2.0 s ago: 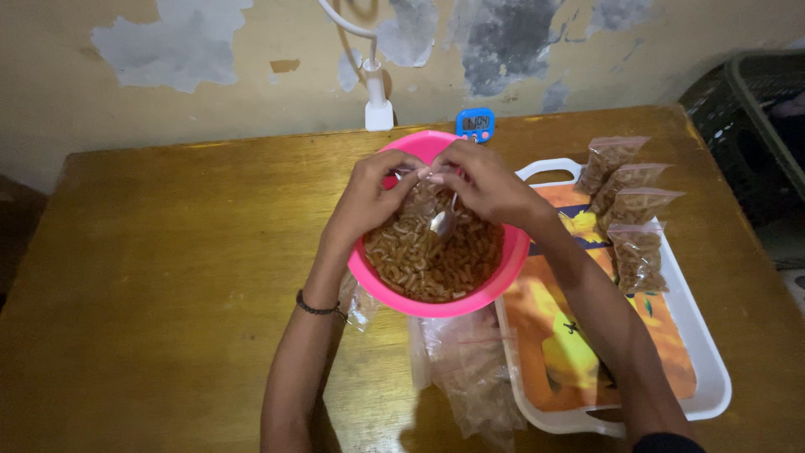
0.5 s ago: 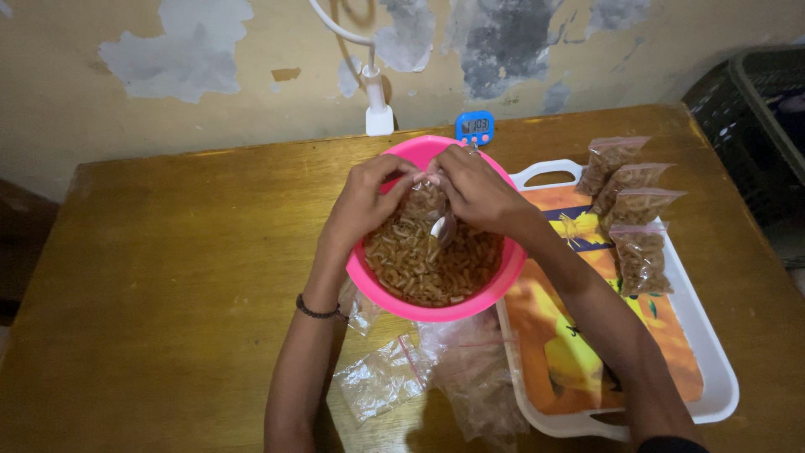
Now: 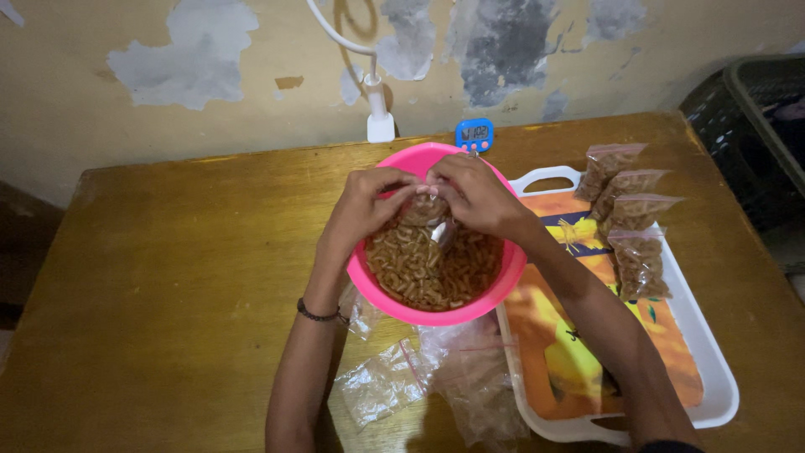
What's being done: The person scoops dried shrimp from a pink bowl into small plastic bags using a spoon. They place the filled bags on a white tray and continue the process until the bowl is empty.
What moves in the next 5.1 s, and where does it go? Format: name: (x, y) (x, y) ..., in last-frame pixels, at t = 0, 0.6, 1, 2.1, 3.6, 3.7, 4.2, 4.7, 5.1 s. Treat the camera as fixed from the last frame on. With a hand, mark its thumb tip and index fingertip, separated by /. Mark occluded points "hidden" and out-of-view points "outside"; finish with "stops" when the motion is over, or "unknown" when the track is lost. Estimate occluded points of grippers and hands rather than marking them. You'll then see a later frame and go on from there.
clear zip bag filled with dried shrimp: (424, 206) (425, 206) (424, 207) (513, 222) (725, 283) (734, 277) (711, 260) (722, 263) (693, 266)
left hand: (415, 190)/(417, 177) (413, 191)/(421, 183) (417, 192)/(418, 181) (478, 201)/(478, 186) (708, 272)/(709, 249) (722, 281)/(726, 246) (661, 237)/(654, 223) (673, 229)/(661, 209) (539, 188)/(533, 177)
right hand: (436, 189)/(435, 181) (440, 190)/(440, 181) (440, 191)/(437, 182) (545, 195)/(536, 181) (699, 303)/(704, 246) (701, 302)/(716, 245) (712, 281)/(727, 258) (712, 288)/(733, 256) (714, 295)/(722, 267)

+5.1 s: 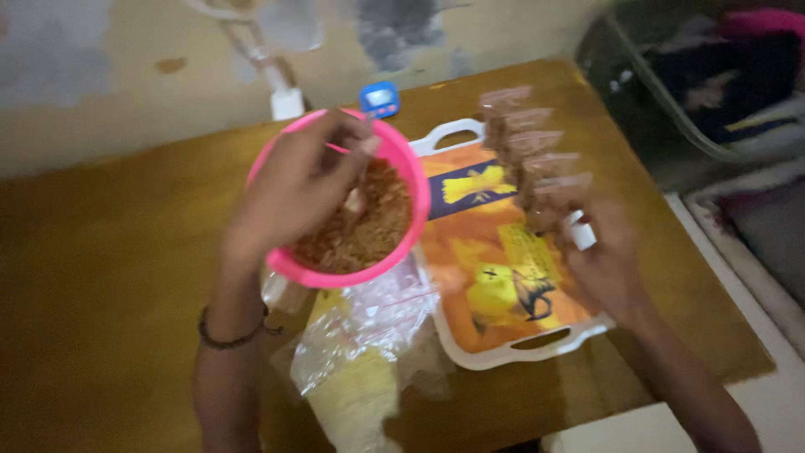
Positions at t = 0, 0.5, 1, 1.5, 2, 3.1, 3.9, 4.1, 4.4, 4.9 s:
empty clear zip bag: (330, 357) (330, 357) (305, 332) (268, 205) (295, 150) (283, 158) (285, 167) (283, 170) (279, 175) (290, 163)
left hand: (365, 152)/(365, 142) (188, 164)/(188, 152) (237, 194)/(233, 185) (241, 204)/(238, 198) (277, 158)/(273, 130) (291, 166)/(283, 144) (284, 167)/(281, 153) (283, 173)/(282, 155) (283, 171)/(271, 160) (327, 198)/(289, 133)
right hand: (558, 230)/(560, 204) (349, 321)/(324, 300) (332, 322)/(310, 305) (312, 196)/(293, 182) (328, 152)/(330, 143) (326, 153)/(326, 139) (323, 168)/(320, 154) (328, 162)/(323, 151) (320, 167)/(317, 159) (326, 149)/(314, 133)

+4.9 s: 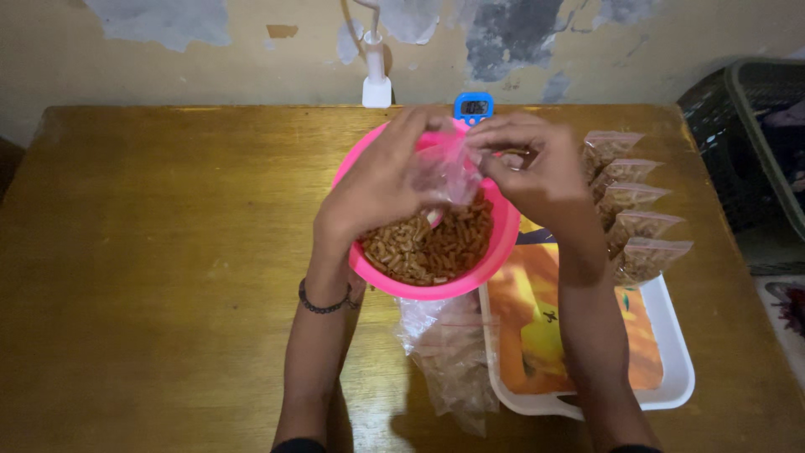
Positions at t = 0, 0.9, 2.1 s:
empty clear zip bag: (449, 169) (447, 163) (427, 147)
metal spoon: (439, 211) hidden (451, 185)
left hand: (463, 208)/(446, 134) (453, 188)/(452, 128) (427, 166)/(427, 113)
right hand: (473, 157)/(467, 139) (462, 149)/(453, 130) (478, 155)/(474, 135)

